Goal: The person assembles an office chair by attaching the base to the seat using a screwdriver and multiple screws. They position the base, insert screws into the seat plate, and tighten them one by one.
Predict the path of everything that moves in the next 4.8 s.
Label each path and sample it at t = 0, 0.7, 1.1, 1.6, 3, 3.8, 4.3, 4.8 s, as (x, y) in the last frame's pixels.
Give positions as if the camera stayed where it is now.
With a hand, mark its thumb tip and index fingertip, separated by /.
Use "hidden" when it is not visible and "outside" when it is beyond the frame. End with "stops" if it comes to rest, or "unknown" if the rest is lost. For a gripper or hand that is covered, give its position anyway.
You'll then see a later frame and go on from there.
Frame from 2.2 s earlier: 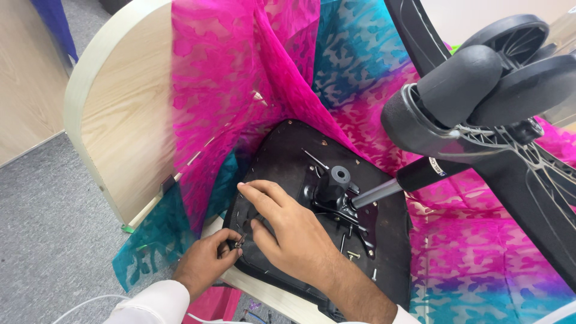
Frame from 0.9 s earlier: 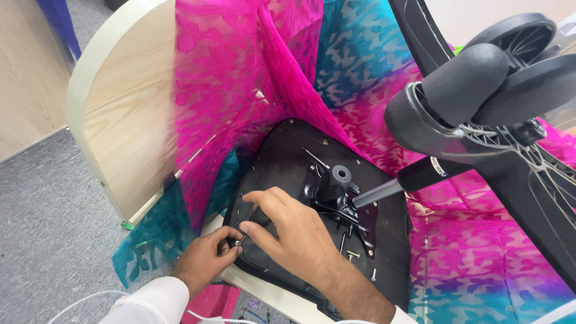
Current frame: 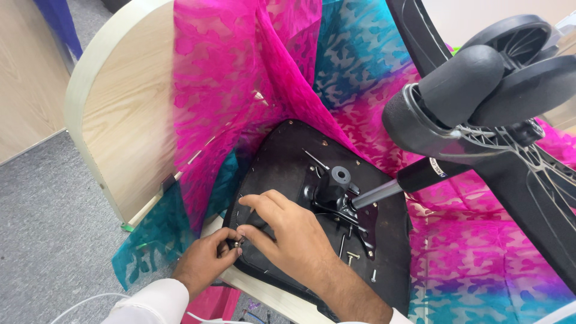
right hand: (242, 232)/(243, 199) (245, 224)/(244, 197) (244, 225)/(243, 191) (240, 228)/(241, 202) (243, 229)/(238, 199) (251, 230)/(243, 183) (244, 227)/(236, 188) (245, 221)/(240, 186)

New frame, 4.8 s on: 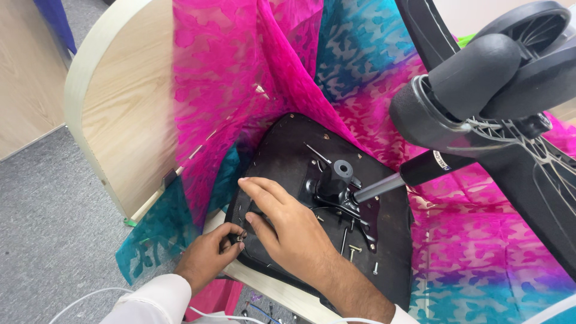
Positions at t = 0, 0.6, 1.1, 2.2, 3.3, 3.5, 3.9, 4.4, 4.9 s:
right hand: (249, 217)/(243, 181) (245, 220)/(244, 186) (247, 217)/(246, 187) (245, 224)/(247, 196) (244, 221)/(242, 194) (248, 219)/(241, 185) (247, 220)/(243, 187) (244, 222)/(237, 196) (245, 223)/(249, 200)

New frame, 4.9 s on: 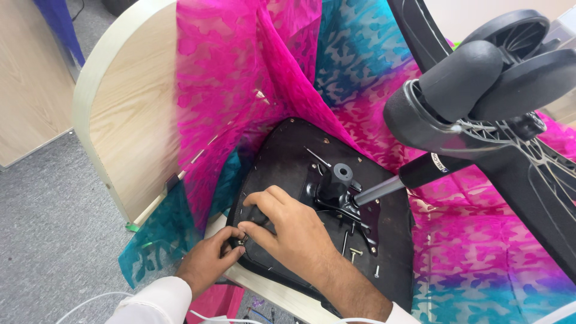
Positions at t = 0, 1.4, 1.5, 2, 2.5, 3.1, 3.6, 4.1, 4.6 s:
right hand: (246, 226)/(249, 203) (248, 219)/(252, 188) (252, 216)/(250, 180) (248, 217)/(246, 185) (245, 217)/(243, 191) (252, 216)/(256, 194) (243, 215)/(258, 196) (250, 221)/(239, 195) (243, 223)/(246, 195)

